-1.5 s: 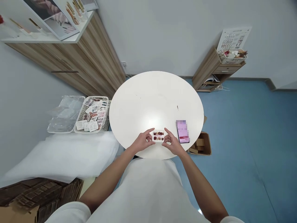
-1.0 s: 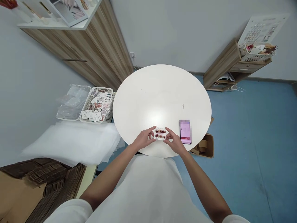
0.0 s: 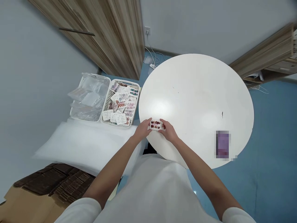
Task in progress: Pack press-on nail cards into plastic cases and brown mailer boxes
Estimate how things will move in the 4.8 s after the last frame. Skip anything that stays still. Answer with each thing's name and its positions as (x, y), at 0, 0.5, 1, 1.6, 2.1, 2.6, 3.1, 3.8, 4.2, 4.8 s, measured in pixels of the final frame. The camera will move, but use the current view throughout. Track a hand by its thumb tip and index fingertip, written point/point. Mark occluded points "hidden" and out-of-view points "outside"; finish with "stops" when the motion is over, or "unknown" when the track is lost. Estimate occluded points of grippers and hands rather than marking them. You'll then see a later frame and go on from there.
card of dark red press-on nails: (156, 125) (152, 121) (151, 118) stops
clear hinged plastic case: hidden hidden hidden hidden hidden hidden hidden (79, 112) (87, 114) (216, 171)
left hand: (151, 130)/(153, 119) (147, 127)/(147, 116) (147, 126)/(146, 116) (147, 134)/(145, 125) (152, 156)/(151, 148) (107, 154)/(104, 146) (73, 118)/(72, 113) (77, 117)/(73, 110) (83, 123)/(71, 117) (215, 174)/(202, 154)
right hand: (160, 131)/(160, 119) (157, 127)/(159, 118) (154, 126)/(158, 117) (156, 145)/(159, 133) (164, 161)/(161, 155) (128, 136)/(125, 130) (91, 118)/(87, 110) (80, 115)/(81, 108) (91, 115)/(92, 106) (235, 183)/(224, 166)

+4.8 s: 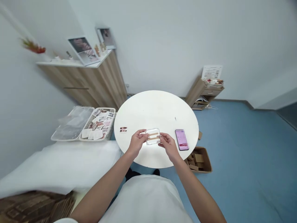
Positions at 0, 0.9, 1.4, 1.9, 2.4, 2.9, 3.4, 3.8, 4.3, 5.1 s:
clear hinged plastic case: (153, 136) (156, 143) (150, 143) (145, 146) (145, 144) (147, 142) (155, 147) (154, 150) (154, 148) (154, 143)
left hand: (148, 135)/(146, 131) (154, 153)/(156, 134) (147, 153)/(149, 136) (142, 156)/(145, 135) (142, 153)/(145, 134) (145, 153)/(148, 134) (149, 152)/(152, 140) (148, 151)/(149, 150) (150, 149)/(150, 150) (149, 147)/(149, 142)
right hand: (161, 138)/(160, 135) (160, 149)/(162, 143) (152, 155)/(154, 140) (147, 157)/(150, 141) (145, 154)/(149, 139) (147, 154)/(151, 140) (161, 140)/(161, 140) (161, 140)/(159, 140) (159, 153)/(160, 148) (160, 145)/(159, 141)

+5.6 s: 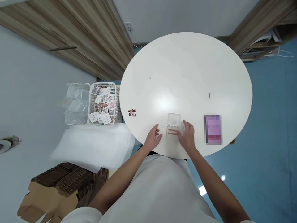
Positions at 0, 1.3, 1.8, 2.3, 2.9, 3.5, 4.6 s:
card of dark red press-on nails: (132, 113) (133, 113) (133, 114) (135, 117) (157, 135) (172, 131) (172, 131)
left hand: (160, 135)/(158, 124) (129, 118)/(129, 109) (129, 118)/(129, 109) (130, 121)/(131, 112) (153, 140)/(155, 128) (168, 137)/(168, 126) (168, 137)/(167, 125)
right hand: (178, 130)/(183, 121) (138, 117)/(136, 110) (138, 117)/(137, 111) (139, 121)/(138, 113) (163, 142)/(163, 130) (177, 138)/(177, 127) (177, 137)/(177, 126)

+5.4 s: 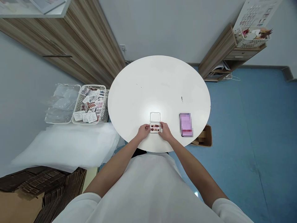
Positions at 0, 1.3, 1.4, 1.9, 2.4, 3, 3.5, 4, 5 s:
card of dark red press-on nails: (155, 128) (162, 136) (162, 137) hidden hidden (155, 129) (131, 120) (118, 111) hidden
clear hinged plastic case: (155, 125) (162, 134) (162, 135) (165, 135) (162, 133) (155, 129) (131, 120) (118, 111) (118, 111)
left hand: (151, 129)/(151, 128) (156, 134)/(157, 132) (156, 133)/(157, 132) (158, 137)/(159, 133) (158, 138)/(156, 133) (150, 136)/(148, 124) (127, 125)/(125, 118) (113, 117)/(114, 111) (104, 137)/(103, 130)
right hand: (160, 133)/(159, 123) (172, 132)/(168, 128) (172, 133)/(168, 128) (171, 137)/(171, 127) (169, 135)/(169, 130) (160, 132)/(161, 124) (135, 121)/(137, 119) (121, 112)/(124, 109) (111, 127)/(111, 126)

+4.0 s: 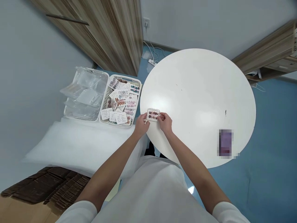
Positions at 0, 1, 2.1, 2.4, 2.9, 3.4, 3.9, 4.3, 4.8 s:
white foam wrapping sheet: (86, 146) (86, 146) (91, 150) (89, 153) (93, 150) (85, 155) (93, 164) (162, 146) (185, 131)
left hand: (148, 122)/(147, 113) (138, 145)/(137, 136) (126, 160)/(120, 152) (124, 167)/(126, 161) (111, 169)/(115, 166) (118, 174)/(120, 169) (124, 163)/(108, 158) (163, 148)/(159, 140) (185, 136)/(191, 127)
right hand: (159, 117)/(159, 114) (150, 137)/(148, 133) (116, 153)/(122, 154) (116, 160)/(120, 158) (130, 152)/(133, 149) (111, 166)/(110, 156) (146, 160)/(144, 151) (197, 165)/(196, 157) (196, 159)/(190, 153)

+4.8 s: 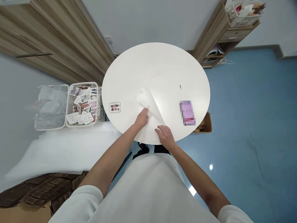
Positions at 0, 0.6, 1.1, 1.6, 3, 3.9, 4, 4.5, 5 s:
card of dark red press-on nails: (115, 108) (115, 108) (115, 108) (115, 108) (117, 107) (150, 126) (152, 126) stops
clear hinged plastic case: (115, 108) (115, 108) (115, 108) (115, 108) (117, 107) (150, 126) (151, 126) stops
white foam wrapping sheet: (149, 115) (155, 114) (156, 117) (152, 113) (155, 110) (155, 110) (155, 110) (155, 110) (152, 111)
left hand: (147, 118)/(150, 108) (148, 123)/(147, 120) (141, 115)/(138, 108) (149, 116)/(146, 101) (121, 113)/(113, 102) (151, 133)/(148, 121) (153, 133)/(150, 121) (155, 136)/(151, 121) (147, 145)/(146, 136)
right hand: (160, 134)/(154, 131) (162, 126)/(161, 120) (158, 117)/(162, 113) (153, 108)/(154, 96) (156, 136)/(158, 124) (162, 130)/(162, 122) (165, 130)/(164, 123) (160, 138)/(158, 131) (158, 136)/(157, 138)

